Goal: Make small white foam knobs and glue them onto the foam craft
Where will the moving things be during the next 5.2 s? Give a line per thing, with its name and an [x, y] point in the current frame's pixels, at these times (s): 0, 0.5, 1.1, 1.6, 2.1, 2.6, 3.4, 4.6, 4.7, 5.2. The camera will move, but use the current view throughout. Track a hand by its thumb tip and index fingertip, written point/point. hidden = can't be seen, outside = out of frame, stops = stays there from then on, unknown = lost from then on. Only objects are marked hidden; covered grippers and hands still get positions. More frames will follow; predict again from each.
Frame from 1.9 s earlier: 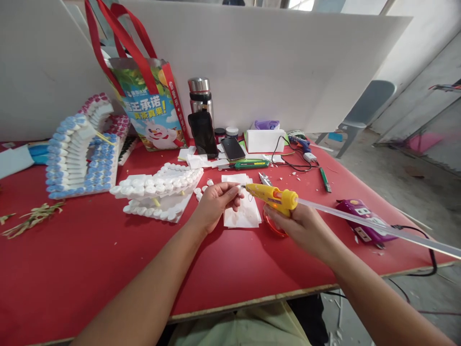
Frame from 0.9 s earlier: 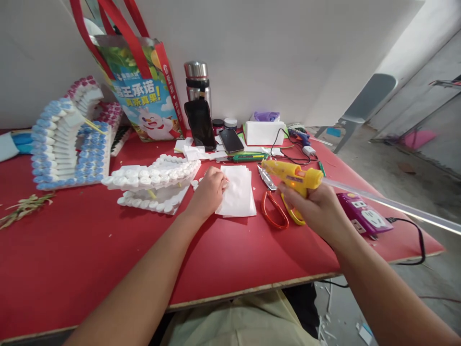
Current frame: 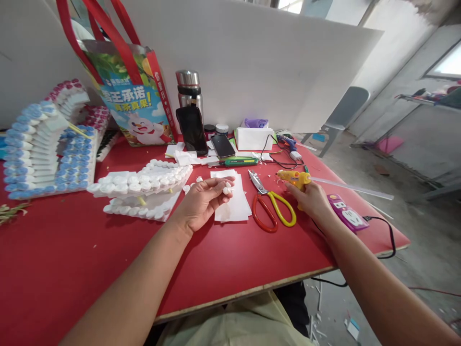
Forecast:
small white foam knob: [228, 190] [237, 201] [238, 204] [239, 203] [240, 210] [236, 197] [232, 191] [227, 189] [229, 189] [231, 183]
left hand: [230, 183]/[232, 186] [242, 194]/[245, 202] [244, 200]/[249, 207] [245, 198]/[246, 207] [247, 202]/[248, 211] [240, 192]/[240, 203] [235, 188]/[237, 187] [234, 181]/[227, 184] [234, 180]/[229, 184] [235, 184]/[234, 177]
right hand: [286, 184]/[298, 196] [312, 218]/[317, 204] [236, 174]/[245, 184] [248, 179]/[246, 184] [241, 178]/[250, 186] [251, 169]/[253, 176] [235, 189]/[236, 192] [233, 192]/[231, 197] [234, 191]/[233, 196] [236, 184]/[240, 190]

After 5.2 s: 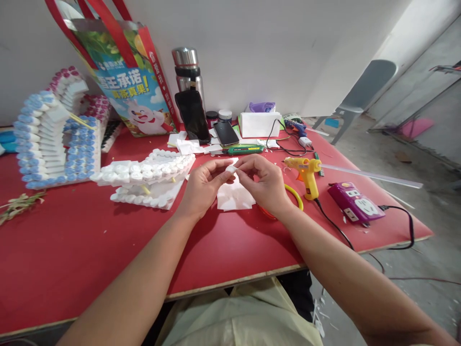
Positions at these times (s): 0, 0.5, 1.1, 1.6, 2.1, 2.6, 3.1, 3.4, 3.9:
yellow hot glue gun: [306, 169] [306, 169] [306, 169] [306, 169] [306, 169] [306, 169] [306, 169] [306, 169] [315, 162]
right hand: [237, 172]/[241, 177] [237, 172]/[241, 180] [235, 169]/[234, 166] [237, 173]/[237, 172] [239, 173]/[240, 172] [242, 173]/[243, 175] [257, 173]/[268, 190] [319, 191]/[323, 189] [298, 167]/[296, 172]

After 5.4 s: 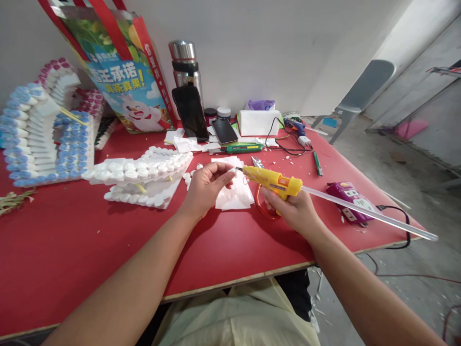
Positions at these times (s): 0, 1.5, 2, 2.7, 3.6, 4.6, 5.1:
yellow hot glue gun: [277, 184] [308, 171] stops
left hand: [237, 173]/[234, 171] [233, 171]/[232, 170] [236, 172]/[235, 170] [232, 169]/[233, 168] [234, 169]/[234, 168] [240, 173]/[236, 177] [241, 174]/[233, 182]
right hand: [263, 190]/[268, 202] [294, 176]/[313, 190] [316, 209]/[310, 192] [243, 183]/[230, 165] [246, 181]/[235, 166] [250, 184]/[235, 176] [239, 189]/[232, 179]

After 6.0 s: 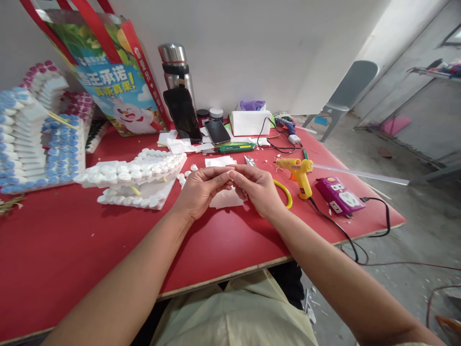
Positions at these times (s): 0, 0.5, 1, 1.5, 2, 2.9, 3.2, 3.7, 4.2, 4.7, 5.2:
yellow hot glue gun: [299, 170] [299, 170] [299, 170] [299, 170] [298, 170] [275, 183] stops
right hand: [233, 172]/[226, 170] [232, 175]/[232, 165] [235, 179]/[234, 181] [248, 174]/[247, 183] [297, 181]/[304, 178] [264, 193]/[269, 207] [261, 194]/[266, 208] [261, 195]/[271, 210] [261, 195]/[272, 212] [262, 195]/[271, 211] [262, 196]/[265, 209]

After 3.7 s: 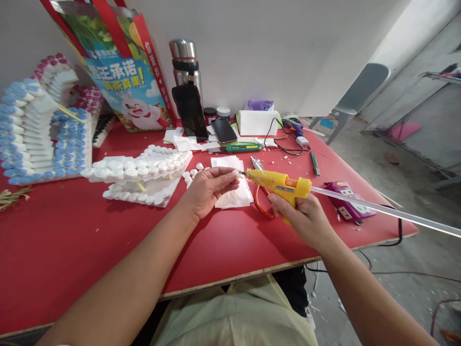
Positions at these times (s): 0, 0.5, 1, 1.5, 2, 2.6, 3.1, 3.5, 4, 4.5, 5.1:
yellow hot glue gun: [283, 186] [283, 187] [284, 187] [286, 187] [314, 168] [311, 172] stops
small white foam knob: [241, 177] [240, 176] [240, 176] [240, 177] [236, 171] [235, 170] [235, 171] [232, 168] [234, 172] [241, 177] [242, 178]
left hand: [239, 175]/[236, 172] [239, 175]/[235, 172] [240, 176]/[236, 172] [239, 176]/[236, 173] [235, 173]/[235, 168] [233, 173]/[233, 168] [236, 175]/[236, 168] [233, 171]/[232, 167] [235, 174]/[234, 170] [242, 177]/[243, 177] [244, 179]/[242, 180]
right hand: [271, 197]/[280, 213] [271, 197]/[280, 215] [272, 197]/[280, 214] [272, 198]/[274, 211] [301, 173]/[298, 182] [300, 181]/[309, 185] [261, 177]/[252, 161] [243, 176]/[231, 167] [248, 177]/[233, 171] [253, 177]/[236, 176] [255, 179]/[240, 180]

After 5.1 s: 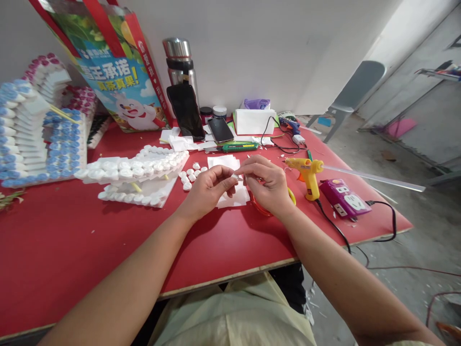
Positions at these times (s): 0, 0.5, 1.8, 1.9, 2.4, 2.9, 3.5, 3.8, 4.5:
right hand: [251, 179]/[235, 179] [247, 182]/[238, 180] [249, 181]/[235, 177] [249, 181]/[235, 177] [248, 183]/[233, 182] [249, 180]/[239, 165] [247, 183]/[235, 166] [246, 162]/[254, 168] [249, 160]/[251, 166]

